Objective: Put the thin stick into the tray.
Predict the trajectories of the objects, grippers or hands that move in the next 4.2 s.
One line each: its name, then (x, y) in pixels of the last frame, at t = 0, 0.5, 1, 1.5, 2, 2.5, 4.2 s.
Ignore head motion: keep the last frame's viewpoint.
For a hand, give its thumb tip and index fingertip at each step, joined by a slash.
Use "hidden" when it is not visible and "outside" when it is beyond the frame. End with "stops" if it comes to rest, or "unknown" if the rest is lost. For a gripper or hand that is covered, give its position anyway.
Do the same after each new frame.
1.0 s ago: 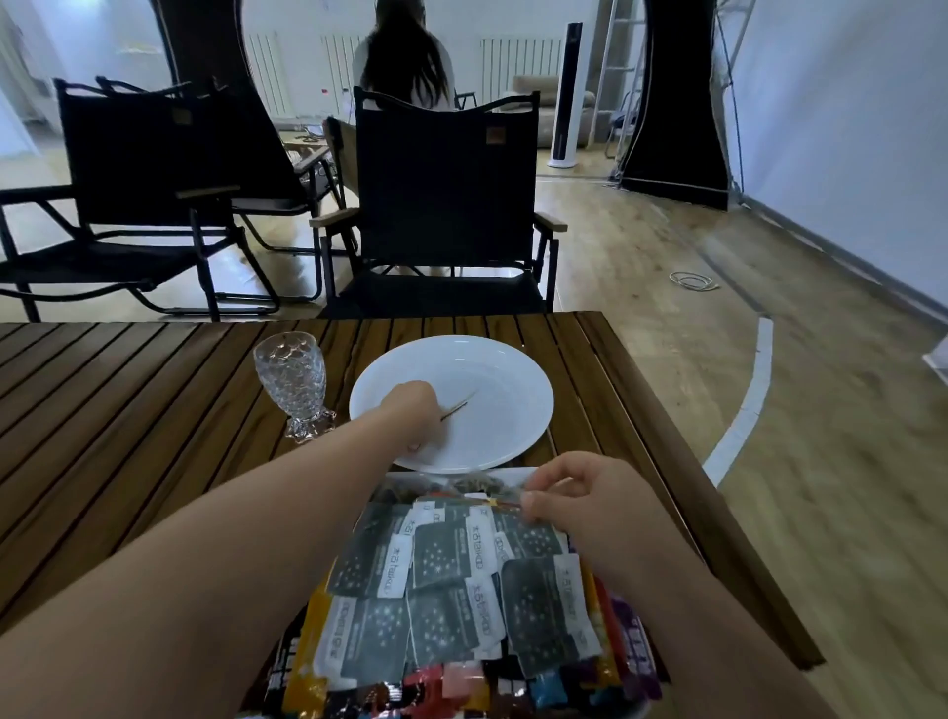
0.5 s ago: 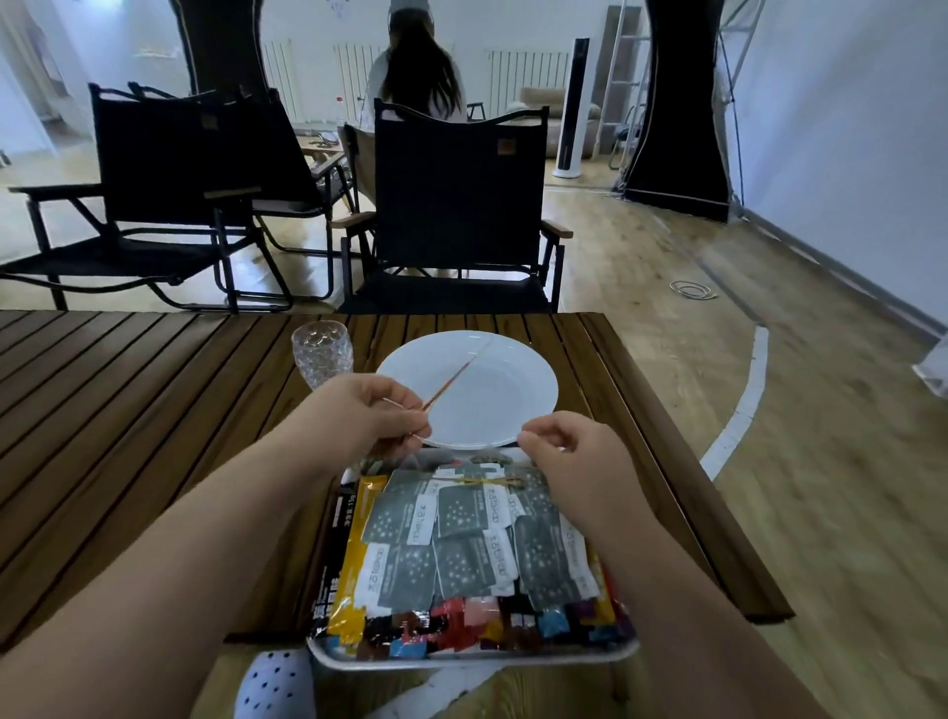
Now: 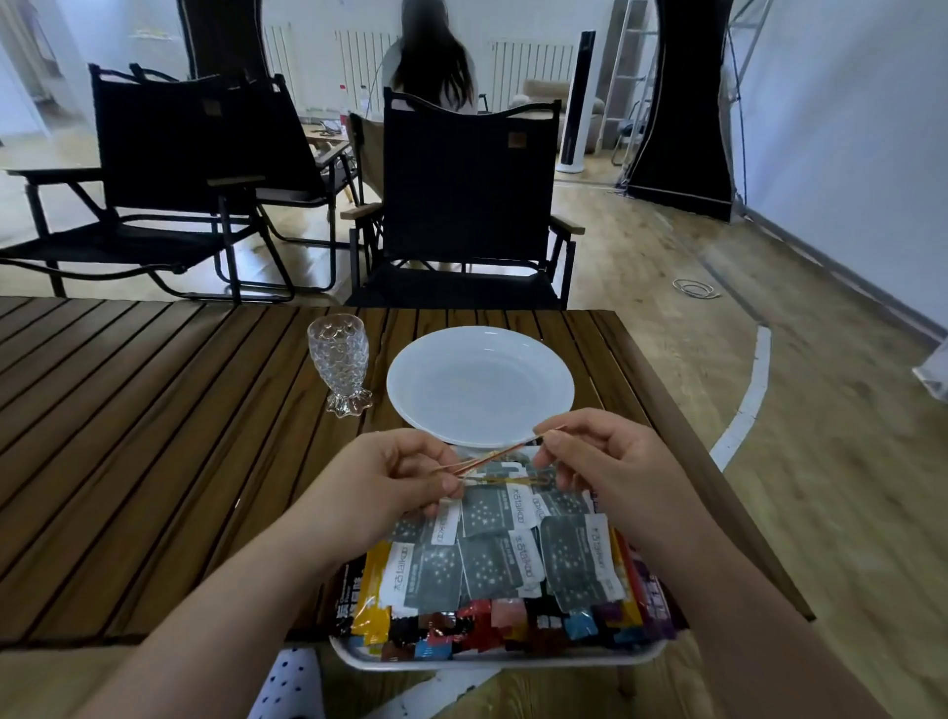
thin copper-colored stick: (489, 455) (440, 454) (424, 428) (496, 514) (509, 539) (501, 536) (501, 536)
white tray filled with packets: (499, 560) (499, 560) (499, 560) (499, 560) (499, 560) (501, 547) (491, 482)
left hand: (449, 488)/(456, 482) (409, 471)/(425, 464) (392, 449)/(416, 446) (489, 515)/(498, 516) (513, 531)/(511, 510) (367, 476)/(359, 496) (358, 440)/(361, 457)
right hand: (549, 435)/(536, 435) (539, 476)/(540, 489) (537, 492)/(539, 500) (571, 452)/(568, 472) (585, 462)/(584, 473) (633, 448)/(631, 507) (606, 442)/(594, 457)

